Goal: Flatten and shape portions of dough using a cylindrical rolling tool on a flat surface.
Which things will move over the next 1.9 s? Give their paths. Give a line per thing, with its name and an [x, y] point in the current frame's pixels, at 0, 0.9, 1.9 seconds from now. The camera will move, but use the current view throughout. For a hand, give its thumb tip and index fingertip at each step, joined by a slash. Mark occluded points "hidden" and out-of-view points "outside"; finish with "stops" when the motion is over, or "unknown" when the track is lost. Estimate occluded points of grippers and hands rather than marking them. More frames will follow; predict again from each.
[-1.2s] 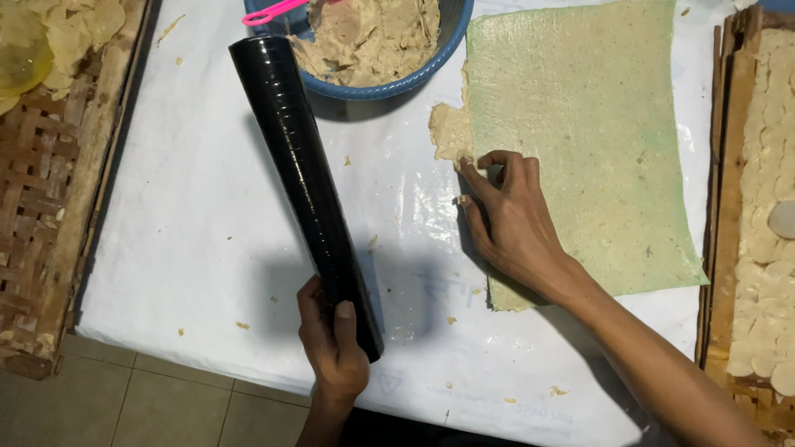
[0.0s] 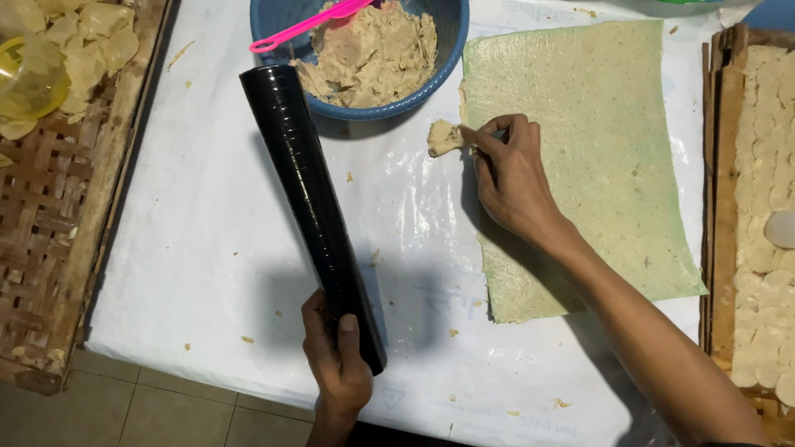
small beige dough scrap: [445, 138] [451, 96] [415, 52]
left hand: [347, 321]/[340, 288] [347, 315]/[339, 282] [342, 302]/[339, 278]
right hand: [486, 158]/[462, 133] [476, 99]/[460, 80] [411, 49]/[414, 42]

